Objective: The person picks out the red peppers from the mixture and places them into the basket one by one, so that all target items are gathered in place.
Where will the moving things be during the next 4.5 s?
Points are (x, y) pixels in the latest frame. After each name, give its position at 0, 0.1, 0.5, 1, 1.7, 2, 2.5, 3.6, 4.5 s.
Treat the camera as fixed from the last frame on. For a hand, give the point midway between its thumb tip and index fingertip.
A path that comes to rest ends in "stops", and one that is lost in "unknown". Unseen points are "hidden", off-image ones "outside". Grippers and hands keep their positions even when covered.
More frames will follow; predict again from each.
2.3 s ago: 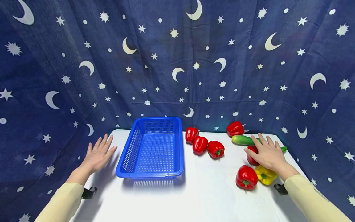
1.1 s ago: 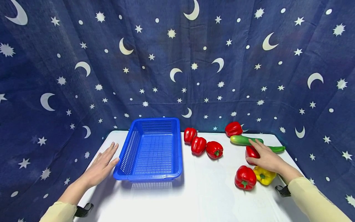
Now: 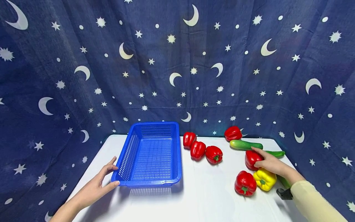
red bell pepper: (254, 160) (254, 160) (254, 160) (254, 160) (254, 160) (253, 159) (254, 160) (254, 158) (225, 137)
right hand: (256, 157) (256, 158) (258, 158) (257, 158) (256, 158) (256, 158) (256, 158) (257, 156) (227, 135)

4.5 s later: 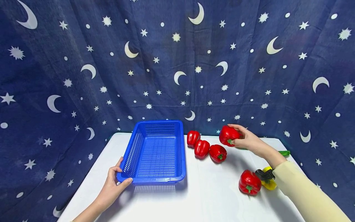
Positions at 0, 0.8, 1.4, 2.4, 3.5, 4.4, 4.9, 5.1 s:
red bell pepper: (229, 136) (198, 129) (175, 124) (147, 129) (149, 139) stops
right hand: (232, 134) (200, 126) (176, 122) (149, 127) (150, 138) (150, 137) (151, 135) (151, 134)

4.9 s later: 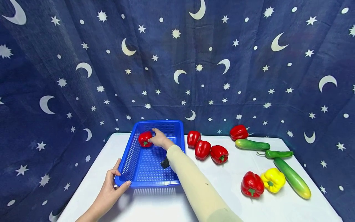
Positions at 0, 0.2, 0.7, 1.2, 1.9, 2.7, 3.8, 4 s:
right hand: (151, 135) (151, 134) (149, 131) (154, 129) (166, 128) (197, 129) (218, 145) (221, 149)

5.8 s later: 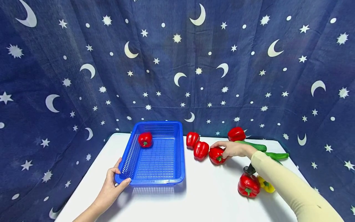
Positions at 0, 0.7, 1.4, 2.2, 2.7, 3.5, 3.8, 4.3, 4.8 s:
red bell pepper: (217, 155) (220, 156) (220, 156) (219, 155) (220, 155) (220, 141) (216, 137) (207, 134) (192, 132)
right hand: (219, 155) (220, 156) (219, 155) (219, 154) (220, 152) (220, 138) (217, 135) (209, 131) (193, 129)

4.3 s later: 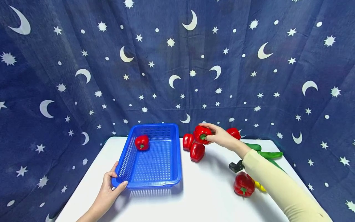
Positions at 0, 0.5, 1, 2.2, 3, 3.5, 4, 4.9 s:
red bell pepper: (202, 134) (188, 133) (170, 132) (151, 133) (156, 137) (157, 139) stops
right hand: (204, 132) (189, 130) (170, 129) (151, 131) (157, 135) (158, 138) stops

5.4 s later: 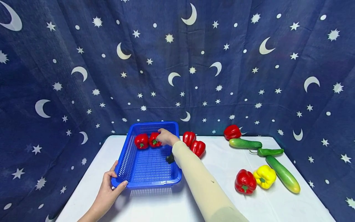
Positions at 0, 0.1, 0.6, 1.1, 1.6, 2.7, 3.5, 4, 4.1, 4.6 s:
right hand: (158, 136) (157, 135) (156, 131) (161, 128) (174, 127) (200, 142) (201, 149) (201, 151) stops

